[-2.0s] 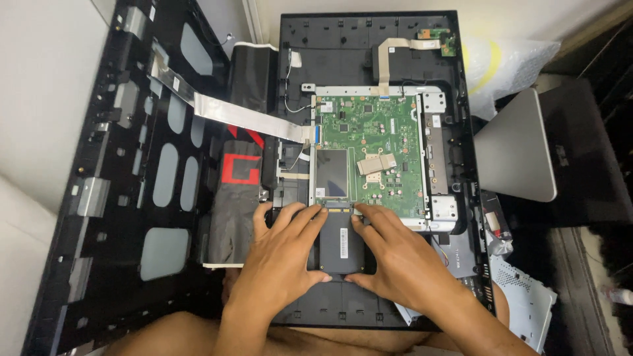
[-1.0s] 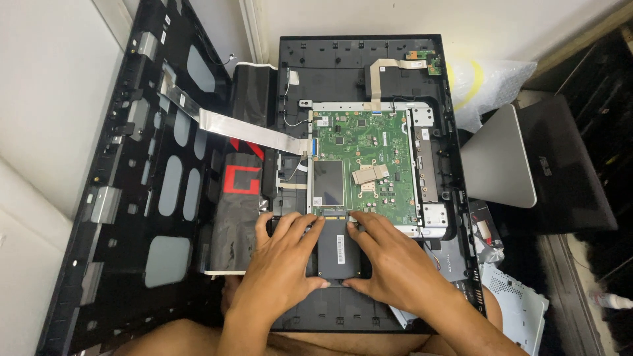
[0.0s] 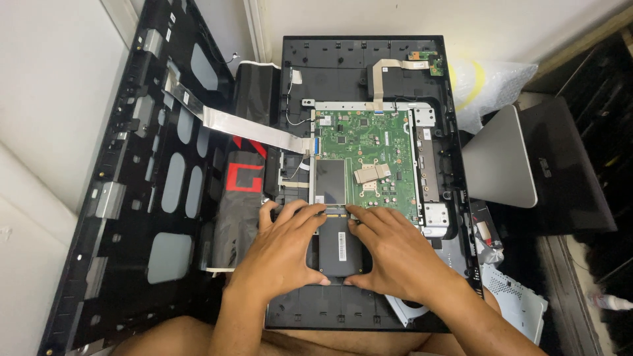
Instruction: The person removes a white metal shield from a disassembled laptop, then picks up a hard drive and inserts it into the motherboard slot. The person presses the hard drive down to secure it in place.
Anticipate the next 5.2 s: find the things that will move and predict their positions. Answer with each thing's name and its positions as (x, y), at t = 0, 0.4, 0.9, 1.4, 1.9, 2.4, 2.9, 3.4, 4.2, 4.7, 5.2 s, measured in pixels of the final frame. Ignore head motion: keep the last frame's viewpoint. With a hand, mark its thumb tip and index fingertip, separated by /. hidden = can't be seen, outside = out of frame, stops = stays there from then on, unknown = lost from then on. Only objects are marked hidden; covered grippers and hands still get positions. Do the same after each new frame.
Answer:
left hand: (328, 289)/(325, 221) (327, 290)/(330, 201) (327, 288)/(332, 206) (324, 287)/(329, 207) (324, 286)/(328, 206) (323, 284)/(330, 206) (323, 285)/(321, 207) stops
right hand: (349, 286)/(351, 226) (347, 287)/(352, 225) (344, 287)/(349, 226) (351, 280)/(349, 228) (348, 283)/(354, 233) (349, 283)/(354, 237) (350, 283)/(353, 234) (350, 282)/(353, 234) (348, 282)/(355, 237) (348, 281)/(354, 238) (352, 282)/(354, 245)

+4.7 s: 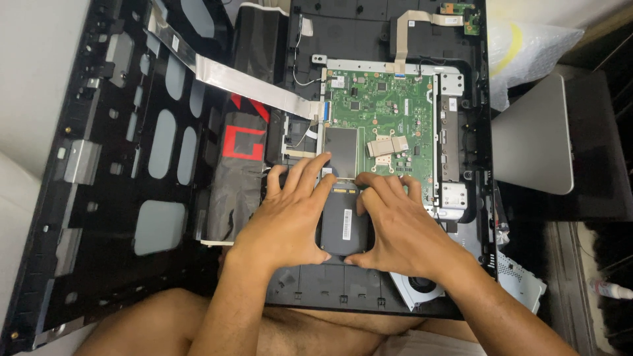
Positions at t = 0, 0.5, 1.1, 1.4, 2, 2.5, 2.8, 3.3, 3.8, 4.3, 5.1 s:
left hand: (323, 264)/(329, 180) (326, 266)/(330, 184) (308, 228)/(324, 179) (326, 225)/(325, 196) (307, 227)/(332, 186) (340, 244)/(333, 203) (338, 239)/(334, 201) (341, 281)/(334, 202) (333, 257)/(334, 198) (330, 261)/(335, 202) (331, 262)/(334, 205)
right hand: (355, 261)/(364, 217) (358, 262)/(364, 224) (350, 267)/(369, 224) (351, 265)/(364, 220) (348, 268)/(358, 212) (349, 260)/(353, 200) stops

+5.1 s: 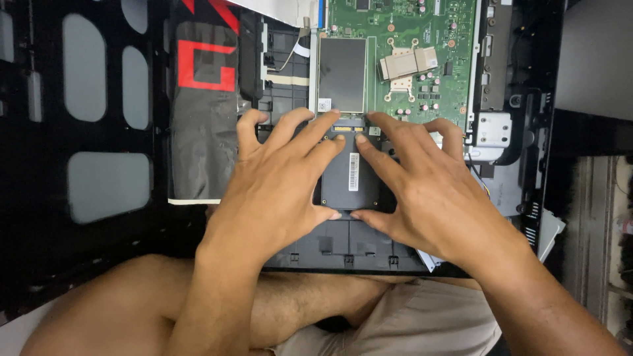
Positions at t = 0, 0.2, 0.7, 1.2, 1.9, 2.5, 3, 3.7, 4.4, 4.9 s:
left hand: (334, 220)/(336, 149) (335, 223)/(337, 147) (338, 224)/(347, 137) (344, 224)/(351, 118) (338, 223)/(351, 120) (338, 224)/(356, 121) (340, 224)/(357, 121) (344, 222)/(360, 128) (348, 224)/(362, 122) (362, 226)/(379, 117)

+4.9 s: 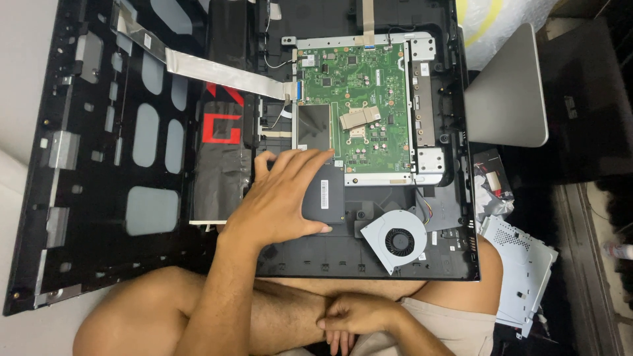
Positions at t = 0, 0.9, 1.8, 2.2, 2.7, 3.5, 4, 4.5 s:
left hand: (329, 235)/(332, 153) (329, 233)/(336, 160) (311, 236)/(311, 152) stops
right hand: (317, 325)/(330, 344) (318, 325)/(331, 344) (350, 217)/(338, 162) (339, 230)/(328, 155) (338, 228)/(326, 152) stops

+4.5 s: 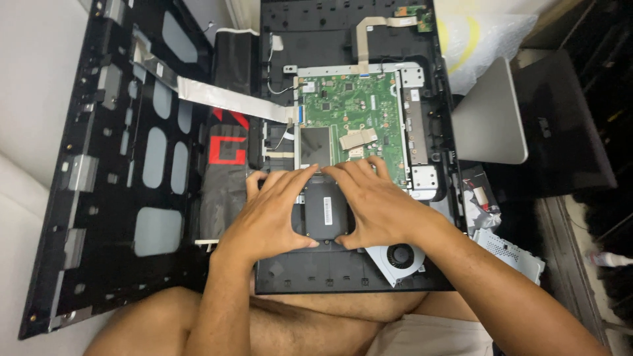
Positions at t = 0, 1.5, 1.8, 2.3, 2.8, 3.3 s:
left hand: (315, 252)/(315, 169) (313, 265)/(307, 234) (309, 291)/(325, 237) (305, 291)/(323, 236) (327, 250)/(319, 197) (330, 250)/(335, 171)

